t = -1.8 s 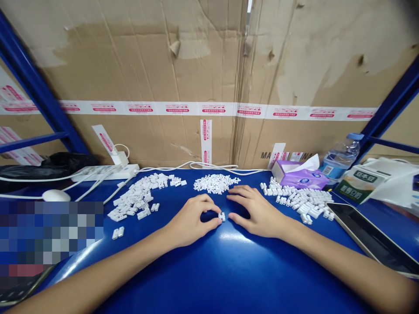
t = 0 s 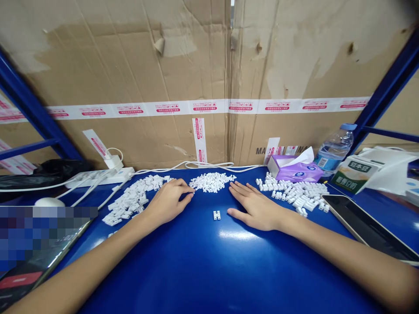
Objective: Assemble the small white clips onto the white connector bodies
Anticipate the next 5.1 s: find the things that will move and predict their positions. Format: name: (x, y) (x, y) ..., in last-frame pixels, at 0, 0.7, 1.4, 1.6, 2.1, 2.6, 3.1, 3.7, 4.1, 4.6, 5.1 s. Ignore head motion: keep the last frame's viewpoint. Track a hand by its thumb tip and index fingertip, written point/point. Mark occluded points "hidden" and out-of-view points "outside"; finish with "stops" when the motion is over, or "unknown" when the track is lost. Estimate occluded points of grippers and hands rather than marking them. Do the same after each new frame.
small white clip: (194, 191) (204, 201) (216, 213) (216, 213) (217, 215) (216, 215) (216, 214) hidden hidden hidden hidden
left hand: (192, 193)/(196, 194) (203, 208)/(208, 212) (215, 212)/(218, 216) (215, 211)/(217, 217) (216, 216)/(219, 219) (216, 214)/(220, 214) (216, 214)/(221, 213) (208, 213)/(210, 199) stops
right hand: (227, 212)/(227, 188) (223, 216)/(220, 203) (220, 219)/(216, 214) (220, 219)/(217, 215) (220, 220)/(218, 215) (220, 220)/(217, 216) (220, 218)/(217, 215) (224, 219)/(223, 193) (224, 220)/(222, 194) (226, 203)/(221, 194) (226, 201)/(219, 191)

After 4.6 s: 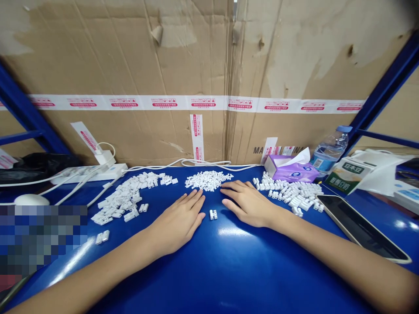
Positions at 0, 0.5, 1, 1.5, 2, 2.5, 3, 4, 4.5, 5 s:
small white clip: hidden hidden hidden hidden (224, 212) (220, 216) (219, 220) (218, 220) (219, 220) hidden
left hand: (205, 215)/(208, 199) (205, 215)/(208, 200) (205, 215)/(208, 199) (205, 214)/(207, 198) (202, 212)/(214, 206) (213, 220)/(217, 219) (214, 222)/(220, 222) (215, 222)/(220, 222) (214, 221)/(220, 223) (209, 211)/(215, 201)
right hand: (223, 202)/(218, 193) (223, 200)/(217, 190) (236, 191)/(226, 193) (234, 199)/(226, 199) (224, 213)/(224, 214) (220, 211)/(215, 216) (218, 215)/(213, 220) (217, 218)/(216, 217) (216, 218)/(215, 217) (224, 210)/(218, 196)

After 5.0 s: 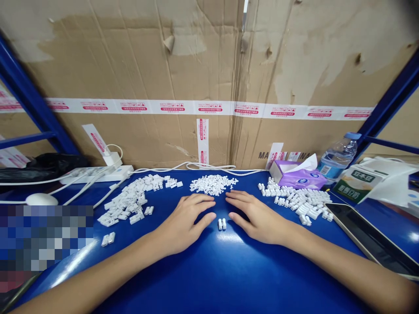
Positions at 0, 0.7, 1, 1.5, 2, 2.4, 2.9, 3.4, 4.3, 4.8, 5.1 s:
white connector body: (222, 224) (222, 224) (222, 224) (222, 224) (225, 224) (262, 204) (269, 197) hidden hidden hidden hidden
white connector body: (149, 210) (149, 210) (149, 210) (149, 210) (149, 210) (149, 210) hidden hidden (210, 215) (214, 214) (214, 214)
left hand: (214, 216)/(220, 206) (215, 222)/(214, 201) (215, 223)/(215, 201) (215, 223)/(216, 202) (216, 223)/(216, 204) (216, 223)/(216, 202) (191, 210)/(195, 200) (147, 215)/(161, 206) (209, 215)/(213, 214) stops
right hand: (230, 215)/(223, 200) (224, 231)/(224, 200) (224, 231)/(224, 200) (226, 231)/(223, 200) (226, 227)/(225, 228) (268, 205)/(259, 207) (273, 199)/(261, 198) (254, 201)/(248, 201) (245, 202)/(241, 204) (237, 200)/(226, 189) (235, 198)/(229, 188)

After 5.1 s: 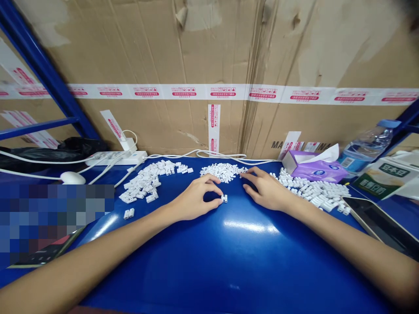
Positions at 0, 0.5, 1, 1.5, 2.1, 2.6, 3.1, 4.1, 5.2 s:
white connector body: (224, 199) (225, 202) (231, 212) stops
left hand: (221, 200)/(224, 199) (223, 205)/(226, 203) (229, 216)/(231, 214) (228, 214)/(231, 213) (228, 214)/(231, 214) (229, 214)/(230, 214) (228, 214)/(230, 214) stops
right hand: (245, 185)/(239, 176) (254, 187)/(248, 189) (251, 197)/(243, 202) (237, 210)/(235, 216) (233, 208)/(233, 214) (236, 208)/(234, 213) (236, 207)/(233, 212) (237, 207)/(233, 211) (236, 204)/(233, 207)

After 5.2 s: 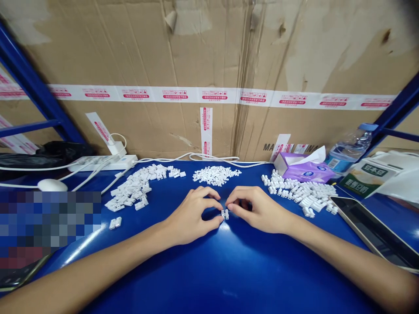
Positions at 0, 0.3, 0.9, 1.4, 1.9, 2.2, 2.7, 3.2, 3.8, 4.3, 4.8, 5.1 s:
small white clip: hidden hidden hidden (199, 185) (205, 196) (214, 204) (221, 212) stops
left hand: (222, 218)/(225, 216) (221, 216)/(225, 207) (197, 186)/(201, 180) (199, 186)/(202, 186) (202, 192)/(210, 196) (212, 203)/(219, 206) (220, 212)/(224, 214) (222, 213)/(226, 216) (220, 214)/(225, 218) (223, 216)/(226, 221) (222, 216)/(225, 219) (220, 214)/(225, 214)
right hand: (229, 208)/(226, 211) (235, 199)/(226, 192) (230, 209)/(230, 186) (230, 209)/(230, 186) (232, 209)/(228, 193) (228, 220)/(223, 211) (226, 220)/(221, 214) stops

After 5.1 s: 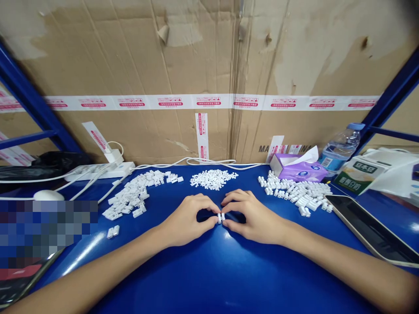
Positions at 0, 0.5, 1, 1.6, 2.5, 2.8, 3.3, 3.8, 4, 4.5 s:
white connector body: (221, 218) (222, 218) (222, 218) (222, 218) (229, 214) (256, 194) (267, 190) hidden hidden hidden
white connector body: (139, 211) (139, 211) (139, 211) (139, 211) (139, 211) (139, 211) (139, 211) (139, 211) (139, 212) (192, 203)
left hand: (218, 218)/(223, 217) (208, 209)/(217, 206) (213, 216)/(217, 198) (214, 218)/(216, 198) (214, 218)/(218, 199) (215, 218)/(218, 199) (214, 218)/(218, 199) (143, 207)/(152, 198) (136, 210)/(144, 206) (194, 197)/(193, 203)
right hand: (225, 223)/(219, 219) (225, 224)/(220, 216) (226, 220)/(223, 193) (225, 222)/(224, 193) (230, 218)/(230, 221) (258, 196)/(253, 198) (268, 192)/(261, 192) (245, 200)/(241, 200) stops

